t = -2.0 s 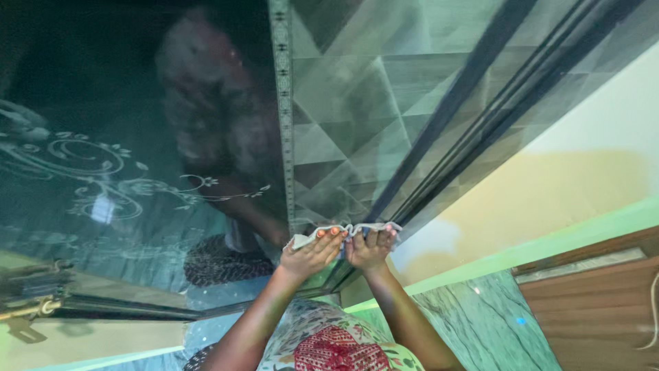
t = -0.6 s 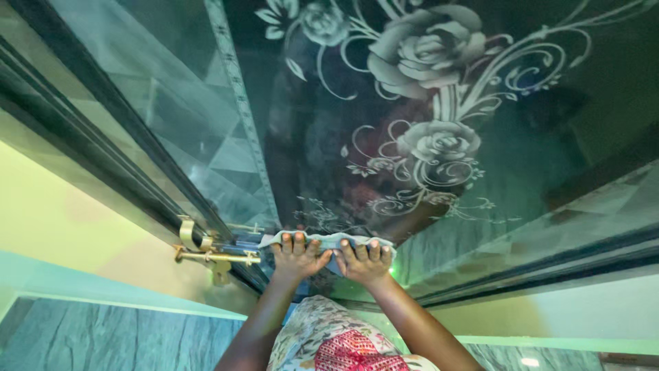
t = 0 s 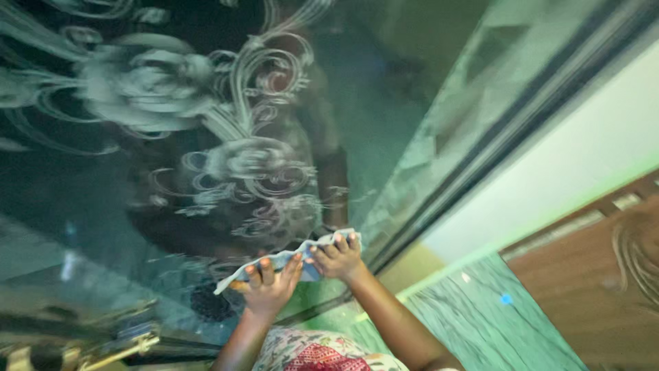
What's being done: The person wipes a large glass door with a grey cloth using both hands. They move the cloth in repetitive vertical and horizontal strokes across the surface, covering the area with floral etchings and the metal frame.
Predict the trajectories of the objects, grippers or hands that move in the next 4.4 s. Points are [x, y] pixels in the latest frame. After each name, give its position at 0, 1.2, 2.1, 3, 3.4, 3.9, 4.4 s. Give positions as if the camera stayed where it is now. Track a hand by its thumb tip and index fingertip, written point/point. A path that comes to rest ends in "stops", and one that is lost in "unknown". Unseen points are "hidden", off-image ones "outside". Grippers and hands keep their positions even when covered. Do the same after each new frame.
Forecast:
grey cloth: [292, 261] [341, 241] [389, 226] [344, 267] [307, 259] [274, 299] [255, 300]
left hand: [301, 265]/[298, 257] [338, 258]/[337, 242] [372, 249]/[379, 226] [324, 287]/[333, 269] [298, 275]/[288, 265] [269, 312]/[276, 301] [252, 310]/[244, 302]
right hand: [306, 257]/[309, 243] [347, 244]/[362, 227] [391, 229]/[408, 212] [340, 270]/[346, 255] [317, 259]/[329, 243] [276, 301]/[272, 294] [267, 304]/[258, 292]

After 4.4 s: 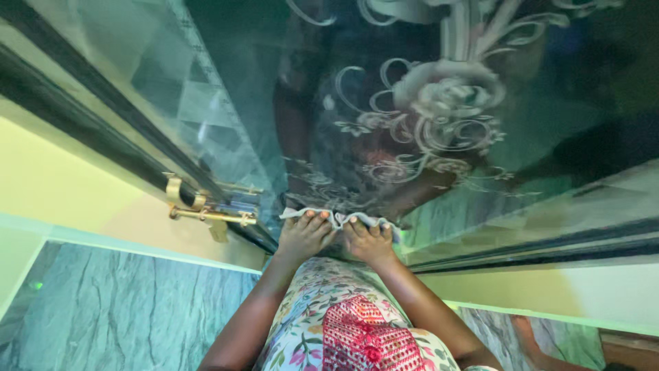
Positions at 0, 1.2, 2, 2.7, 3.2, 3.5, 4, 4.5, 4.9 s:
grey cloth: [339, 223] [299, 216] [306, 224] [343, 235] [401, 227] [437, 224] [436, 215] [441, 218] [474, 214]
left hand: [333, 229]/[329, 219] [289, 226]/[282, 213] [295, 233]/[283, 215] [338, 243]/[331, 228] [387, 238]/[396, 228] [420, 232]/[428, 216] [415, 227]/[434, 214] [420, 231]/[437, 214] [457, 227]/[474, 209]
right hand: [346, 231]/[344, 217] [315, 227]/[298, 211] [316, 236]/[305, 220] [351, 241]/[351, 228] [403, 227]/[418, 215] [439, 226]/[464, 219] [415, 217]/[442, 213] [427, 223]/[453, 215] [468, 220]/[508, 214]

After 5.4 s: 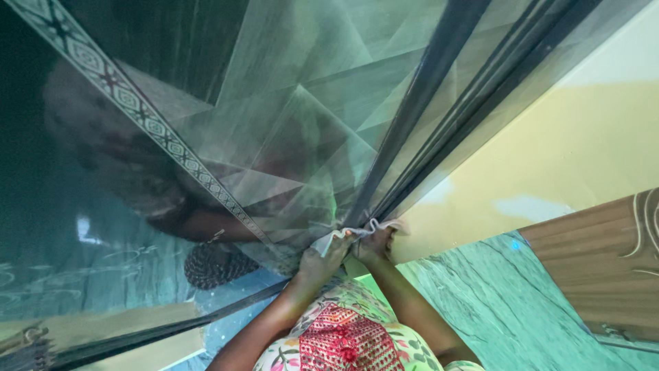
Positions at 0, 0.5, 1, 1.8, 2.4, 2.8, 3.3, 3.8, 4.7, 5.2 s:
grey cloth: [356, 233] [333, 254] [304, 258] [257, 278] [264, 277] [299, 268] [337, 240] [335, 257] [248, 272] [223, 288]
left hand: [336, 247]/[348, 233] [302, 270]/[317, 253] [275, 283]/[291, 261] [231, 301]/[241, 278] [248, 302]/[253, 283] [282, 286]/[292, 267] [319, 259]/[330, 241] [314, 272]/[329, 254] [226, 293]/[233, 271] [201, 308]/[209, 285]
right hand: [349, 231]/[362, 218] [337, 261]/[345, 246] [308, 264]/[319, 246] [271, 286]/[266, 269] [290, 284]/[273, 275] [320, 272]/[312, 260] [336, 250]/[352, 232] [339, 265]/[348, 249] [270, 282]/[260, 267] [251, 296]/[232, 283]

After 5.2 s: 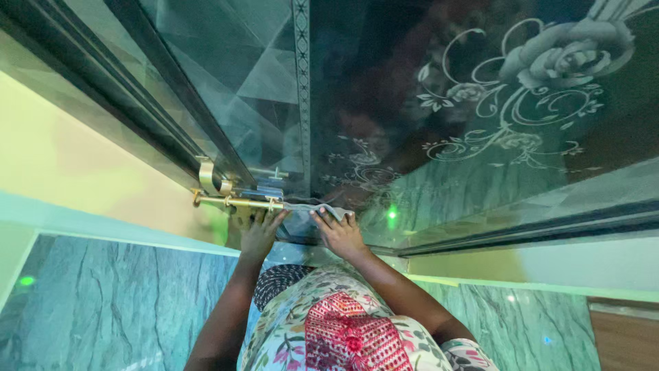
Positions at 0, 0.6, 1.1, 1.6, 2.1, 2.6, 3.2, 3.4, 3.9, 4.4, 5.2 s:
grey cloth: [300, 214] [331, 220] [380, 225] [418, 221] [475, 209] [633, 163] outside outside [556, 103] [494, 94] [530, 129]
left hand: [274, 225]/[289, 208] [313, 228]/[323, 216] [353, 229]/[371, 220] [391, 230]/[410, 214] [450, 224]/[468, 206] [568, 187]/outside [619, 146]/outside [586, 144]/outside [453, 157]/[566, 85] [401, 140]/[489, 65] [493, 186]/[523, 120]
right hand: [322, 231]/[312, 212] [362, 233]/[350, 217] [392, 234]/[402, 223] [421, 233]/[437, 221] [461, 219]/[488, 209] [568, 178]/outside outside outside [554, 126]/outside [469, 125]/[581, 80] [507, 157]/[623, 126]

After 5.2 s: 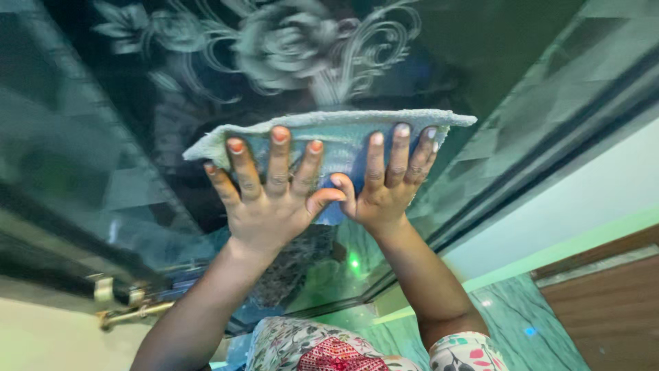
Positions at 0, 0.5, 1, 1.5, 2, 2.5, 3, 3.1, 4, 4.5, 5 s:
grey cloth: [332, 153] [405, 140] [416, 121] [365, 138] [288, 138] [272, 149] [305, 163] [313, 164] [404, 146] [376, 154] [308, 179]
left hand: [333, 200]/[313, 147] [391, 184]/[387, 136] [403, 158]/[401, 119] [357, 173]/[338, 130] [285, 160]/[252, 117] [276, 156]/[234, 131] [308, 177]/[281, 140] [316, 178]/[293, 141] [398, 155]/[402, 121] [366, 171]/[367, 138] [308, 189]/[292, 157]
right hand: [335, 176]/[379, 136] [397, 161]/[452, 118] [408, 137]/[464, 96] [371, 146]/[409, 115] [304, 146]/[333, 109] [288, 157]/[302, 122] [319, 169]/[351, 133] [325, 171]/[360, 137] [411, 148]/[456, 115] [380, 162]/[424, 126] [318, 185]/[355, 150]

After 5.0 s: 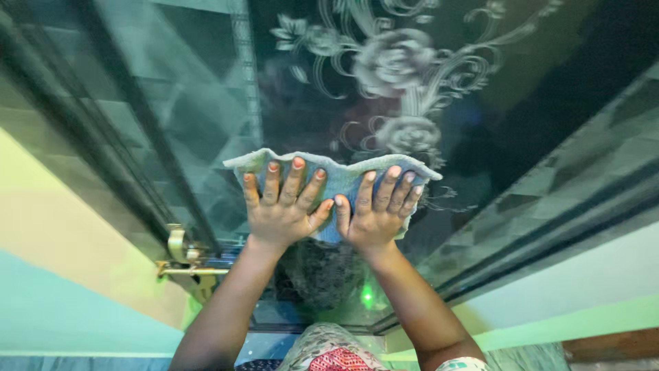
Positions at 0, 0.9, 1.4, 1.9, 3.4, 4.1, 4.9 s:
grey cloth: [332, 190] [321, 199] [340, 205] [386, 204] [392, 204] [391, 202] [382, 211]
left hand: [331, 199]/[322, 169] [327, 211]/[301, 183] [341, 219]/[328, 194] [375, 217]/[374, 193] [380, 215]/[383, 191] [378, 212]/[380, 186] [370, 223]/[373, 198]
right hand: [339, 197]/[374, 172] [339, 208]/[360, 182] [350, 215]/[381, 193] [386, 214]/[428, 194] [417, 195]/[461, 177] [416, 187]/[464, 169] [401, 205]/[449, 192]

